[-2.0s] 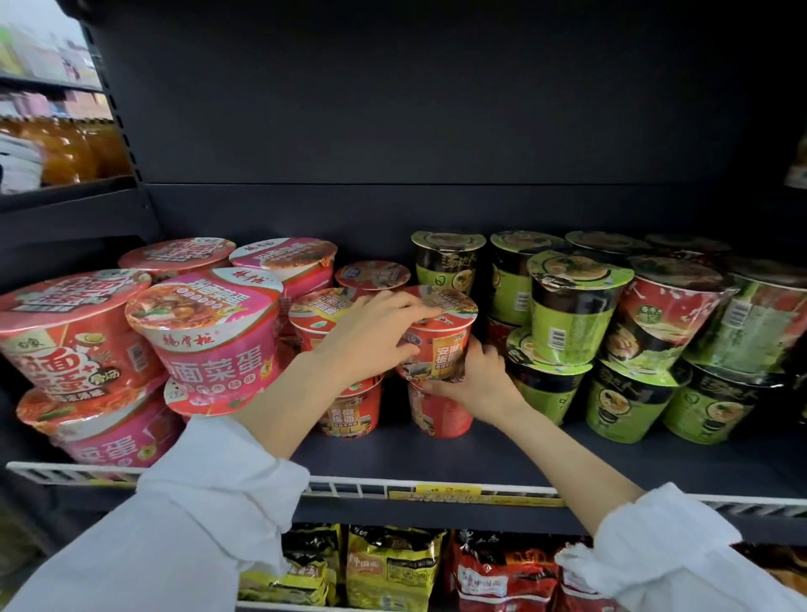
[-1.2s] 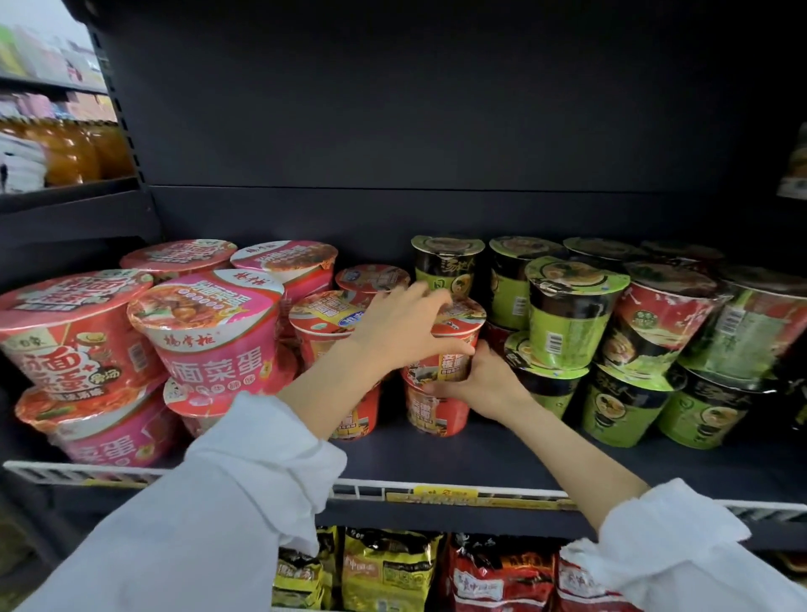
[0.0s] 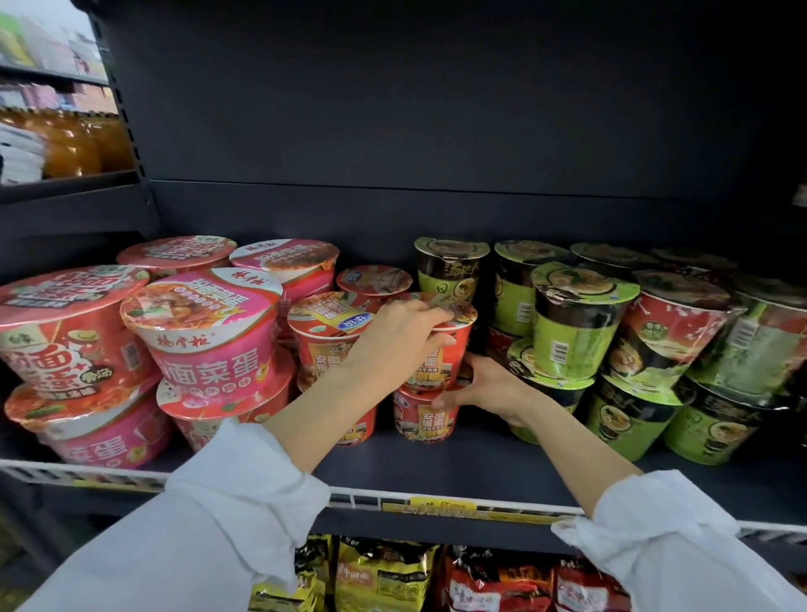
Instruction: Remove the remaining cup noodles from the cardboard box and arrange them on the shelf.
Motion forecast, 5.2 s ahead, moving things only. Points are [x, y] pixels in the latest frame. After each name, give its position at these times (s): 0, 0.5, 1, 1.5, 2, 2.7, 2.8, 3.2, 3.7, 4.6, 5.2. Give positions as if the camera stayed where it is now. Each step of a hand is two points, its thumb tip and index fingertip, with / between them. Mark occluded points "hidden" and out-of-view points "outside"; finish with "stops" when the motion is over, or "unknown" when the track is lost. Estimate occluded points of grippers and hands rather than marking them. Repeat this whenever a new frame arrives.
small orange-red noodle cup: [426, 413] [425, 413] [408, 399] stops
left hand: [453, 333]/[454, 302] [456, 335]/[458, 300] [500, 380]/[511, 353] [506, 342]/[500, 317] [502, 349]/[505, 330] [501, 346]/[500, 330] [496, 347]/[496, 330] [497, 324]/[494, 324] [498, 332]/[494, 333] [489, 322]/[482, 318] [485, 321]/[479, 324]
right hand: [433, 409]/[436, 361] [439, 406]/[448, 355] [540, 246]/[519, 243] [532, 248]/[516, 244] [515, 263]/[516, 255] [503, 262]/[518, 262] [496, 262]/[515, 263] [515, 263]/[515, 253] [520, 261]/[523, 262] [520, 264]/[522, 262] [520, 270]/[546, 264]

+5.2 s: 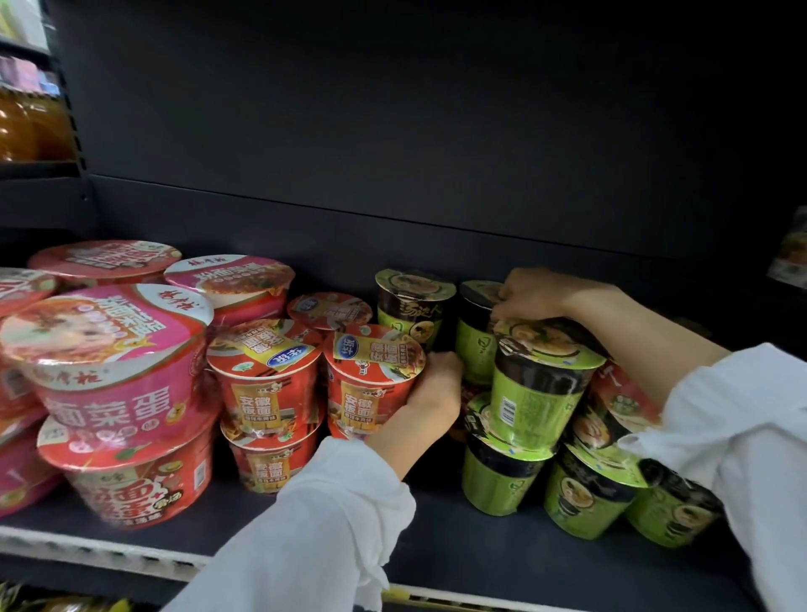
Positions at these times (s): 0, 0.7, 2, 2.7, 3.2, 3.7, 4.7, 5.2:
green and black noodle cup: [480, 331] [478, 331] [496, 303] stops
green and black noodle cup: [537, 385] [537, 385] [505, 390] [492, 384] [499, 378] stops
green and black noodle cup: [501, 471] [501, 471] [481, 481] [478, 478] [483, 472] stops
green and black noodle cup: hidden hidden [593, 329] [593, 329] [593, 329] [593, 329] [575, 341] [578, 338]
left hand: [447, 366]/[442, 368] [447, 387]/[453, 378] [489, 469]/[472, 396] [491, 469]/[456, 399] [514, 437]/[458, 351] [572, 408]/[593, 387] unknown
right hand: [486, 317]/[514, 315] [481, 306]/[496, 302] [495, 345]/[502, 323] [482, 381]/[511, 325] [505, 377]/[543, 314] [624, 398]/[617, 337] [633, 314]/[586, 311] [633, 315]/[599, 320]

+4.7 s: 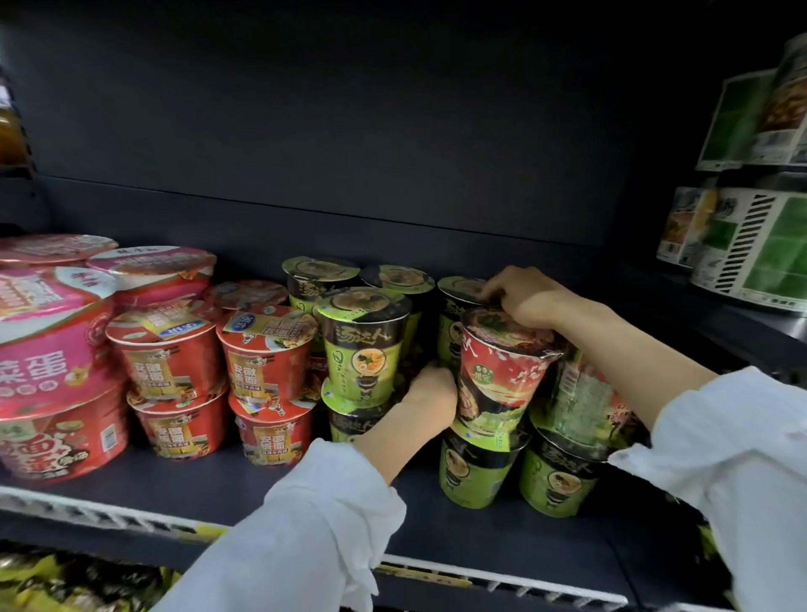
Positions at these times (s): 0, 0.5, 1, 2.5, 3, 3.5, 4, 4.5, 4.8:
green and black noodle cup: [462, 318] [463, 315] [476, 295] stops
red and green noodle cup: [502, 376] [502, 376] [499, 377] [474, 375] [474, 375] [491, 371] stops
green and black noodle cup: [478, 467] [478, 467] [477, 464] [457, 465] [455, 468] [471, 458] stops
red and green noodle cup: [558, 311] [558, 311] [558, 311] [558, 311] [558, 311] [558, 311] [546, 328] [539, 327] [549, 326]
right hand: [511, 290]/[476, 290] [513, 292]/[488, 299] [487, 344]/[488, 314] [463, 355]/[465, 330] [486, 360]/[462, 320] [611, 403]/[595, 378] [541, 304]/[544, 293] [539, 311]/[549, 305] [538, 306]/[537, 295]

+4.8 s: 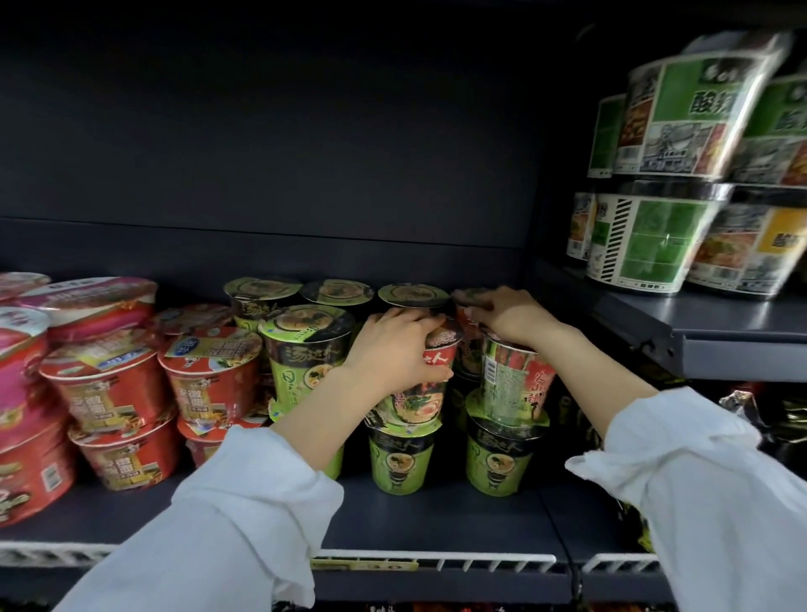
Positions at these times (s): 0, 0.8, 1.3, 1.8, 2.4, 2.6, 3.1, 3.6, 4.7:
red and green noodle cup: [472, 323] [484, 333] [484, 333] [484, 333] [483, 328] [479, 327] [479, 326] [476, 328] [491, 330]
red and green noodle cup: [516, 376] [513, 377] [517, 376] [540, 382] [535, 382] [535, 382] [535, 382] [535, 382] [526, 374]
green and black noodle cup: [499, 457] [499, 457] [499, 457] [524, 462] [518, 460] stops
left hand: [454, 369]/[445, 305] [444, 373]/[456, 362] [484, 411]/[499, 389] [513, 434]/[498, 427] [473, 393]/[466, 365] [486, 397]/[483, 386] [476, 382]/[470, 364] [468, 400]/[474, 394] [534, 445]/[486, 402]
right hand: [464, 306]/[465, 295] [481, 356]/[489, 318] [493, 372]/[489, 312] [522, 367]/[519, 317] [493, 321]/[457, 290] [503, 314]/[472, 300] [505, 313]/[476, 298] [492, 308]/[481, 298] [509, 350]/[505, 322]

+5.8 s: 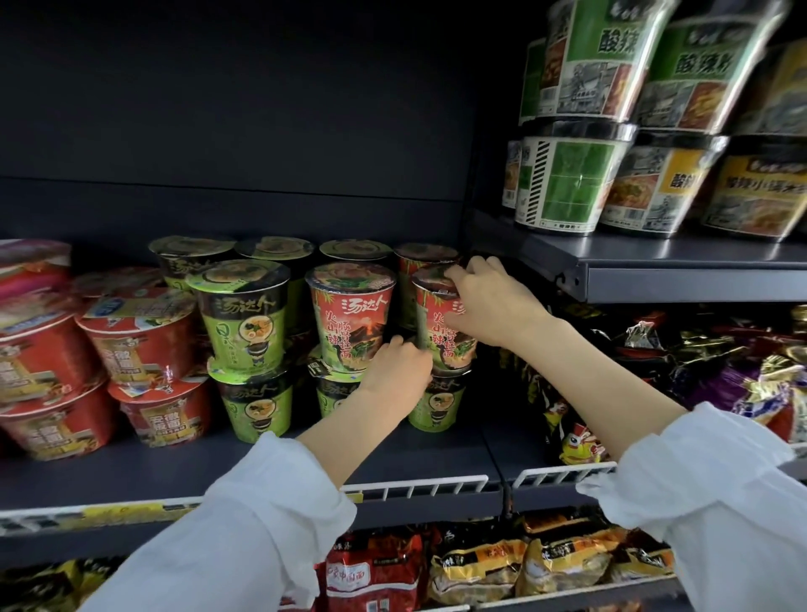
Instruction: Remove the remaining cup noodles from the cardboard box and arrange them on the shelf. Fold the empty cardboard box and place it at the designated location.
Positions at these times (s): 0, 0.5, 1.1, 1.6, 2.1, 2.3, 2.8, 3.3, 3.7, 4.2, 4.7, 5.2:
left hand: [429, 365]/[413, 354] [424, 365]/[411, 359] [431, 358]/[426, 348] outside outside outside unknown
right hand: [440, 312]/[447, 267] [440, 315]/[447, 269] [480, 352]/[474, 320] outside outside outside unknown

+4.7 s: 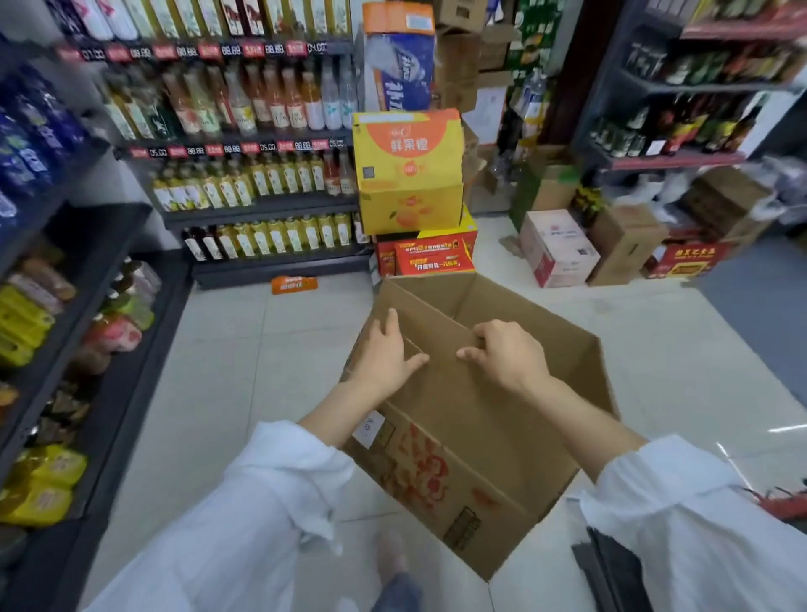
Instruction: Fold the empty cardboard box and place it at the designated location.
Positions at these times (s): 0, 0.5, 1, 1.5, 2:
open brown cardboard box: [477, 410] [460, 200] [435, 159] [420, 165] [424, 176]
left hand: [426, 354]/[389, 302] [418, 195]/[407, 179] [391, 164]/[390, 154] [364, 180]/[367, 173] [364, 196]/[366, 191]
right hand: [457, 349]/[478, 354] [436, 182]/[444, 189] [406, 156]/[410, 163] [368, 187]/[367, 169] [368, 205]/[366, 184]

